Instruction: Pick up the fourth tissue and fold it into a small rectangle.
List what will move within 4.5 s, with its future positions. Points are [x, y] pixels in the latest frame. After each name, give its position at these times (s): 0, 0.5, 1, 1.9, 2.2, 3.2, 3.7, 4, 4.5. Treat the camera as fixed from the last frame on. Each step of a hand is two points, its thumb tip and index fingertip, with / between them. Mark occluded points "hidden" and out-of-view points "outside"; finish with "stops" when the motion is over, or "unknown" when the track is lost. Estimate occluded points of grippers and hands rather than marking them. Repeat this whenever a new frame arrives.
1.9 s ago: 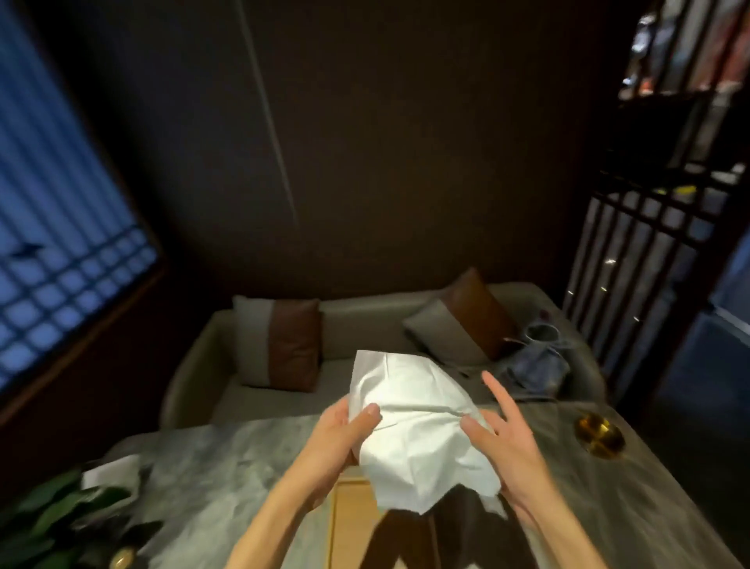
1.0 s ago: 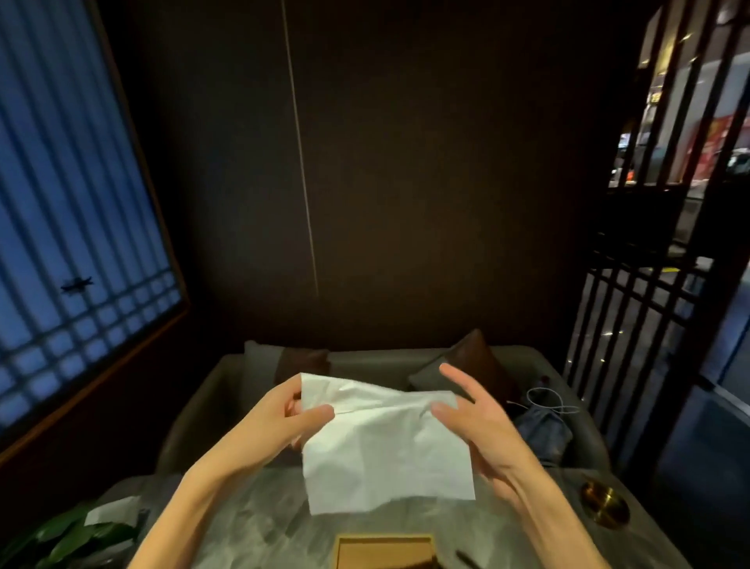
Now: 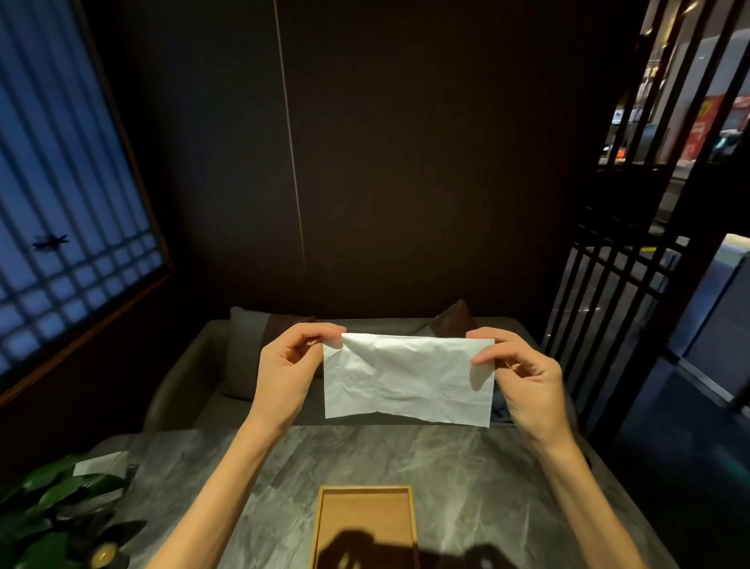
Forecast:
white paper tissue: [408, 379] [411, 388] [444, 448] [422, 414] [424, 426] [412, 411] [419, 420] [424, 421] [427, 409]
left hand: [322, 343]/[339, 332] [330, 348]/[343, 343] [431, 434]/[440, 446] [389, 401]/[402, 392] [388, 386]/[403, 388] [382, 383]/[388, 380] [389, 401]/[393, 372] [404, 421]/[406, 388] [391, 406]/[401, 402]
right hand: [493, 371]/[472, 361] [497, 355]/[474, 347] [419, 384]/[390, 361] [445, 407]/[435, 391] [449, 391]/[457, 349] [445, 388]/[438, 386] [448, 377]/[442, 360] [441, 408]/[434, 370] [452, 393]/[446, 385]

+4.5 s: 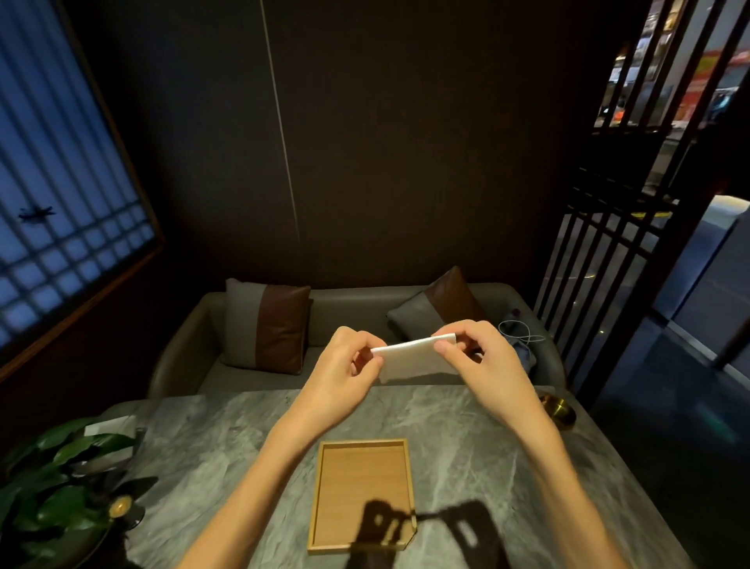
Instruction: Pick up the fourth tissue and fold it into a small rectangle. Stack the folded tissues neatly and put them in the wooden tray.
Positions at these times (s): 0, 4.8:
white paper tissue: [415, 357] [364, 488]
left hand: [381, 355]/[390, 350] [347, 495]/[347, 479]
right hand: [439, 341]/[433, 334] [380, 497]/[379, 492]

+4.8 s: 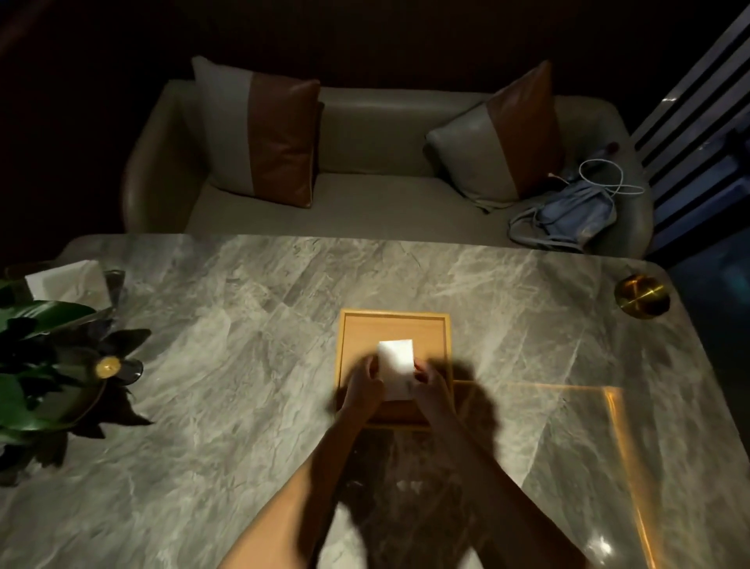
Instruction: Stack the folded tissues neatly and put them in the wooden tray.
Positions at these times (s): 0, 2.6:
left hand: [376, 378]/[375, 357] [332, 418]/[338, 409]
right hand: [415, 384]/[413, 374] [451, 408]/[454, 390]

